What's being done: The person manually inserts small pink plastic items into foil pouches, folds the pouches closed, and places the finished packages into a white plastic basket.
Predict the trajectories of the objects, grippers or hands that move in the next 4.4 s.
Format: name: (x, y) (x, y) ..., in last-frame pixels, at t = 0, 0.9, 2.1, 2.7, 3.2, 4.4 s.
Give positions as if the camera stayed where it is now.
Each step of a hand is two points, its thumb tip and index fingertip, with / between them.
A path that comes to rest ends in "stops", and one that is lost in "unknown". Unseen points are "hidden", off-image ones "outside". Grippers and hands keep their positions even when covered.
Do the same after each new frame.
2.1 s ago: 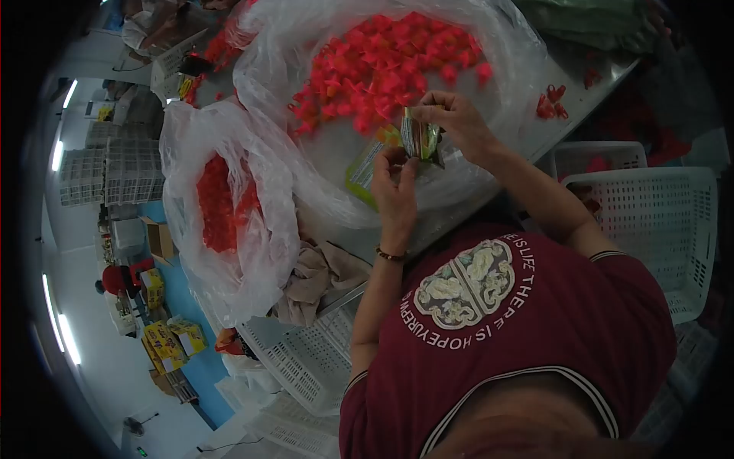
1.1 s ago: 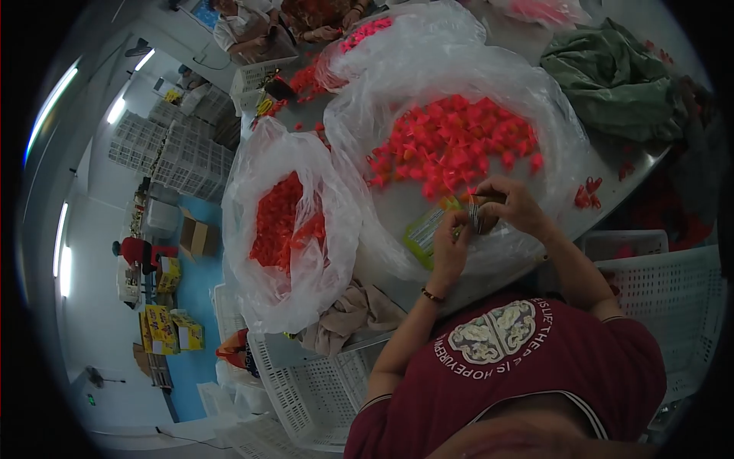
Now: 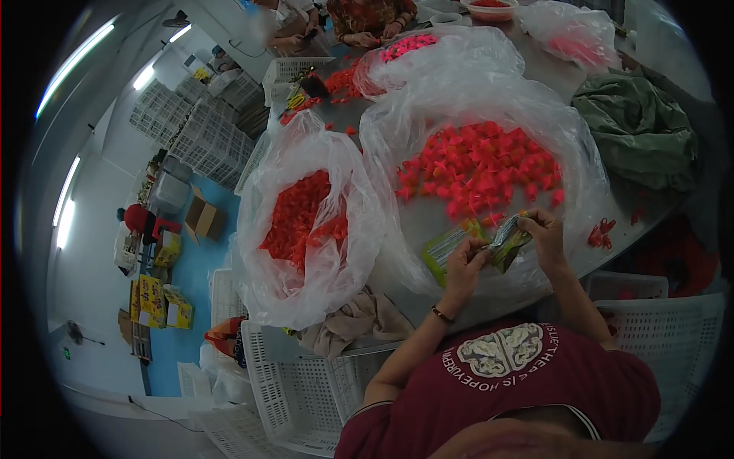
yellow-green foil pouch: (509, 241) (519, 229) (499, 240) (402, 253) (403, 257) (404, 275)
left hand: (487, 249)/(488, 243) (410, 199)/(366, 165) (475, 265)/(475, 249) (605, 316)/(605, 328) (601, 308)/(601, 310) (603, 318)/(596, 319)
right hand: (521, 218)/(519, 220) (537, 209)/(534, 209) (507, 225)/(507, 225) (409, 227)/(412, 231) (409, 233)/(409, 239) (407, 256)/(406, 258)

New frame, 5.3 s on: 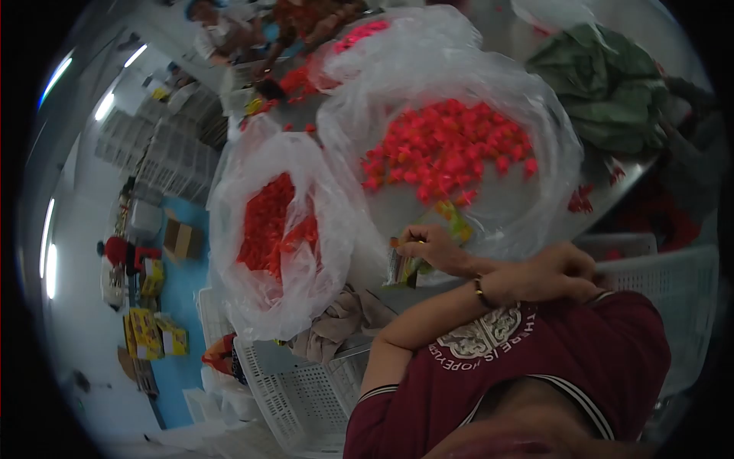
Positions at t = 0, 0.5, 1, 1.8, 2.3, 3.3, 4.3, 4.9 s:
yellow-green foil pouch: (401, 265) (623, 265) hidden hidden hidden hidden hidden hidden
pink and orange plastic toy: hidden (468, 196) (468, 196) (464, 202) (471, 208) (473, 211) (454, 211) (460, 221)
left hand: (587, 292)/(576, 288) (441, 241)/(441, 247) (446, 242)/(443, 233) (451, 232)/(447, 220) (453, 232)/(445, 224) (446, 223)/(441, 221) (432, 228)/(429, 225) (436, 227)/(433, 226)
right hand: (401, 247)/(401, 248) (628, 255)/(628, 254) (587, 320)/(589, 321) (477, 197)/(477, 193) (485, 211)/(487, 208) (487, 214)/(491, 211) (468, 216)/(469, 211) (475, 215)/(476, 213)

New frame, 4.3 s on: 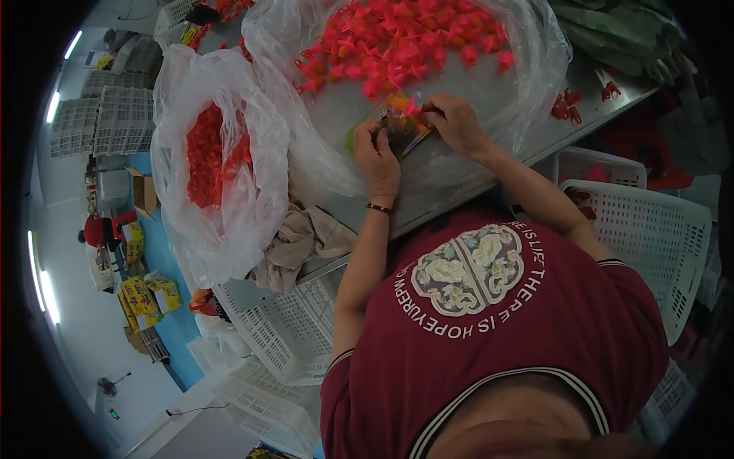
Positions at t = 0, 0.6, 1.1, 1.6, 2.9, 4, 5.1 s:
yellow-green foil pouch: (396, 131) (397, 125) (399, 125) (398, 124) (607, 215) hidden hidden
left hand: (382, 129)/(378, 126) (387, 129)/(382, 128) (399, 130)/(397, 127) (387, 122)/(384, 119) (404, 134)/(400, 118) (415, 135)/(405, 116) (408, 128)/(402, 117)
right hand: (427, 114)/(428, 108) (434, 112)/(436, 110) (417, 121)/(418, 115) (411, 129)/(408, 125) (629, 225)/(632, 226) (435, 25)/(451, 1) (452, 105)/(441, 86)

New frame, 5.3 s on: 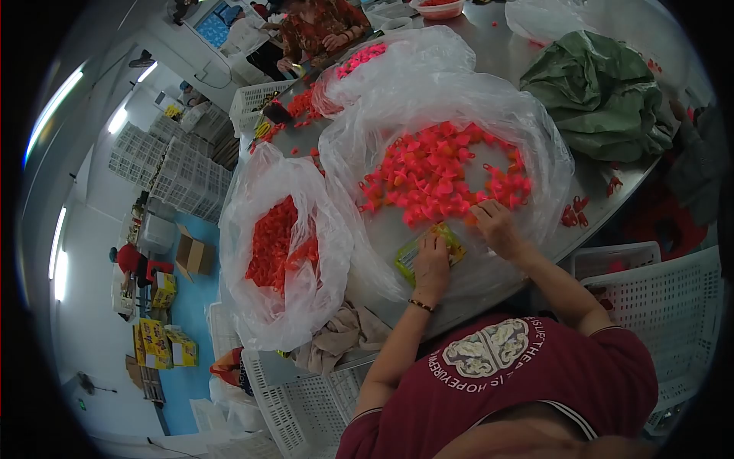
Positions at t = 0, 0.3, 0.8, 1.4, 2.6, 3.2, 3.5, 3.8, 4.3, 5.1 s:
yellow-green foil pouch: (429, 252) (429, 252) (429, 252) (429, 252) (439, 250) stops
pink and orange plastic toy: (473, 218) (467, 243) (479, 232) (476, 229) (448, 238) (458, 248) hidden hidden hidden hidden
left hand: (446, 250)/(442, 242) (448, 249)/(444, 241) (447, 248)/(440, 238) (446, 246)/(441, 241) (430, 245)/(428, 245) (435, 249)/(433, 245) (445, 251)/(443, 247) stops
right hand: (478, 223)/(473, 207) (473, 251)/(468, 236) (492, 232)/(485, 218) (491, 235)/(489, 223) (458, 242)/(464, 240) (465, 251)/(468, 247) (462, 250)/(464, 247) (462, 248)/(463, 243) (461, 249)/(465, 246) (456, 253)/(449, 247)

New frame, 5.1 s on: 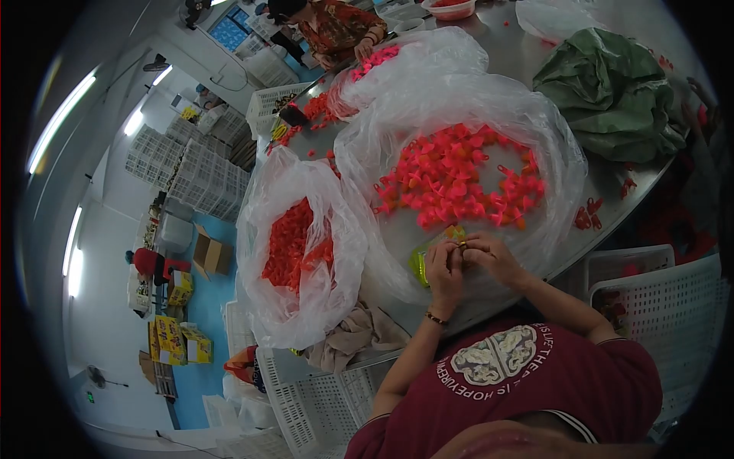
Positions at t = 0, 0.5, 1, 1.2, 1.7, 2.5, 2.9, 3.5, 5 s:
yellow-green foil pouch: (456, 252) (460, 281) (467, 265) (468, 269) (473, 257) (564, 229) (620, 334) hidden hidden
yellow-green foil pouch: hidden (435, 253) (435, 253) (435, 253) (435, 253) (435, 253) (435, 253) (435, 253) (451, 251)
pink and orange plastic toy: hidden hidden hidden hidden hidden hidden hidden (516, 218) (464, 240)
left hand: (456, 249)/(455, 247) (458, 243)/(465, 237) (460, 252)/(469, 243) (461, 255)/(470, 249) (462, 251)/(463, 251) (446, 259)/(447, 253) (464, 255)/(462, 248) (463, 261)/(461, 249) (446, 247)/(444, 248)
right hand: (468, 255)/(462, 250) (476, 269)/(473, 267) (477, 253)/(476, 251) (481, 258)/(479, 257) (490, 248)/(492, 239) (581, 214)/(581, 214) (651, 306)/(652, 308) (572, 272)/(571, 267) (475, 246)/(479, 245)

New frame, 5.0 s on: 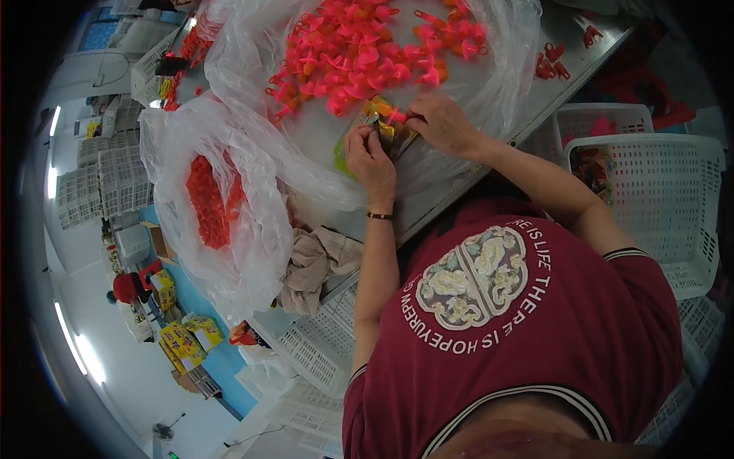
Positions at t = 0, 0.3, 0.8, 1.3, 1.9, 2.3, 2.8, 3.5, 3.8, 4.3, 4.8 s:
yellow-green foil pouch: (384, 131) (387, 130) (385, 129) (383, 127) (385, 140) (390, 137) (417, 126) (609, 193) (609, 193) hidden hidden
pink and orange plastic toy: hidden hidden hidden hidden hidden hidden hidden hidden hidden (439, 71) (411, 94)
left hand: (372, 132)/(370, 133) (373, 132)/(370, 132) (379, 134)/(376, 132) (381, 135)/(378, 133) (365, 125)/(370, 125) (375, 129)/(372, 131) (359, 134)/(354, 133) (376, 139)/(365, 126) (385, 145)/(374, 131) (393, 140)/(383, 128) (399, 132)/(391, 124)
right hand: (409, 120)/(415, 117) (415, 117)/(417, 115) (403, 113)/(414, 116) (393, 125)/(394, 125) (402, 126)/(395, 120) (397, 125)/(399, 116) (415, 114)/(406, 106) (638, 190)/(639, 192) (584, 218)/(586, 221) (465, 62)/(453, 45) (429, 92)/(417, 73)

